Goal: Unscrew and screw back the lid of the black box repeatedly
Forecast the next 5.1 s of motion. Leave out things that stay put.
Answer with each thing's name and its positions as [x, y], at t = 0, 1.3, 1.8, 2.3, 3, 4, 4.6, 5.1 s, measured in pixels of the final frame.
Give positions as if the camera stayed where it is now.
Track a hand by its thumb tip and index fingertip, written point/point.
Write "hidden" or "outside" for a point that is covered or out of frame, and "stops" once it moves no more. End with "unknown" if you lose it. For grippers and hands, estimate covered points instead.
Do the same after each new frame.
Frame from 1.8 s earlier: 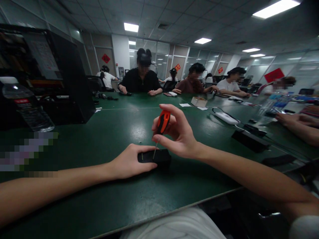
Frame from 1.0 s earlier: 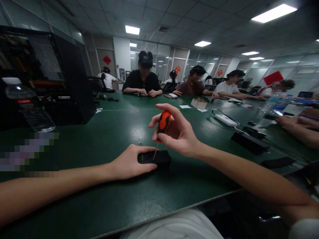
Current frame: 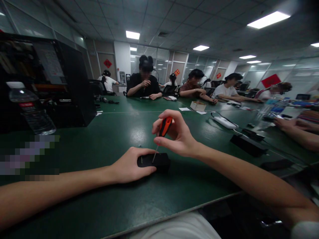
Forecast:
orange and black screwdriver: [163, 130] [201, 155] [195, 159] [197, 148] [178, 144] hidden [163, 152] hidden
left hand: [155, 170]/[160, 156] [157, 169]/[158, 158] [157, 170]/[159, 159] [160, 170]/[160, 159] [159, 170]/[160, 159] [160, 171]/[160, 159] [153, 170]/[155, 158] [150, 167]/[153, 154]
right hand: [155, 145]/[160, 120] [201, 157]/[187, 156] [199, 160]/[188, 157] [192, 157]/[184, 156] [180, 144]/[171, 145] [165, 161]/[169, 157] [166, 154]/[165, 150] [168, 153]/[156, 147]

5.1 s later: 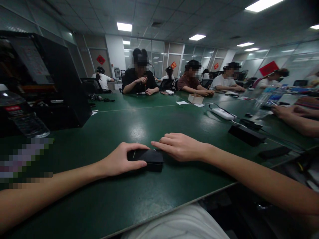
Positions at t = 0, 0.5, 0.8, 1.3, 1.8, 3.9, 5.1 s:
orange and black screwdriver: hidden hidden hidden [161, 146] [168, 144] [163, 144] [163, 144]
black plastic box: [149, 163] [148, 161] [148, 161] [148, 162] [147, 162] [142, 161] [222, 117]
flat black box lid: [148, 156] [147, 155] [147, 154] [147, 155] [147, 155] [135, 135] [142, 135]
left hand: [147, 164]/[151, 151] [148, 163]/[150, 150] [148, 163]/[150, 149] [148, 164]/[151, 151] [148, 163]/[150, 151] [134, 130]/[138, 139] [140, 139]/[142, 135]
right hand: [165, 149]/[152, 144] [165, 149]/[153, 146] [163, 150]/[151, 147] [165, 151]/[155, 149] [168, 147]/[159, 142] [155, 225]/[132, 204] [218, 117]/[221, 115]

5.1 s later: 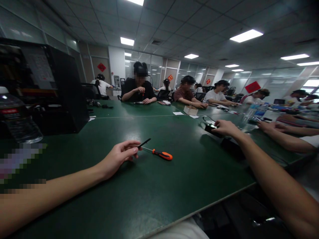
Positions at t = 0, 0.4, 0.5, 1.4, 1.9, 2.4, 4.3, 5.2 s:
orange and black screwdriver: [161, 154] [161, 154] [161, 154] [161, 154] [161, 154] [161, 154] [161, 154] [158, 144]
black plastic box: [215, 130] [214, 135] [214, 135] [210, 136] stops
flat black box lid: [141, 145] [142, 148] [144, 151] [214, 127] [214, 131] [213, 130] hidden [211, 134]
black plastic box: [233, 148] [233, 148] [233, 148] [233, 148] [233, 148] [233, 148] hidden [148, 166]
left hand: [140, 149]/[141, 144] [143, 155]/[143, 146] [143, 158]/[143, 149] [145, 162]/[147, 152] [144, 162]/[148, 156] [143, 161]/[148, 158] [142, 156]/[147, 153] [148, 169]/[151, 157]
right hand: [212, 130]/[214, 128] [206, 128]/[208, 127] [189, 127]/[189, 125] [212, 124]/[213, 124] [215, 131]/[215, 131] [214, 129]/[209, 129] unknown

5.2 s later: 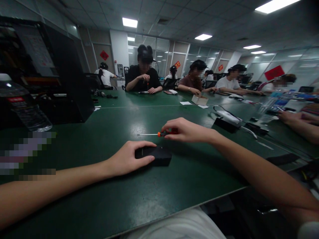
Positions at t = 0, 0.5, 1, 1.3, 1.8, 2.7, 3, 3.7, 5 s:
orange and black screwdriver: [165, 133] [178, 115] [174, 118] [172, 116] [173, 115] [174, 116] [173, 116] [173, 121] [169, 123]
right hand: [166, 139]/[162, 135] [178, 113]/[176, 99] [175, 118]/[170, 99] [166, 128]/[167, 100] [167, 127]/[167, 99] [166, 128]/[168, 99] [167, 127]/[168, 98] [166, 135]/[172, 100] [164, 139]/[165, 108]

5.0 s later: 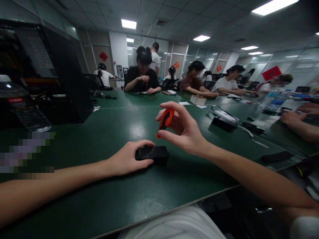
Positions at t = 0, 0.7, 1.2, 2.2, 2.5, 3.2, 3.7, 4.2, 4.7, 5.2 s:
orange and black screwdriver: [164, 122] [166, 124] [169, 137] [198, 158] [195, 162] [198, 155] [198, 156] [186, 159] [193, 151] [183, 151]
right hand: [160, 137]/[160, 108] [162, 133]/[162, 112] [164, 143]/[166, 140] [196, 161]/[185, 158] [194, 165]/[183, 162] [197, 158]/[186, 156] [195, 159]/[184, 157] [183, 163]/[173, 162] [191, 155]/[181, 153] [181, 155]/[172, 152]

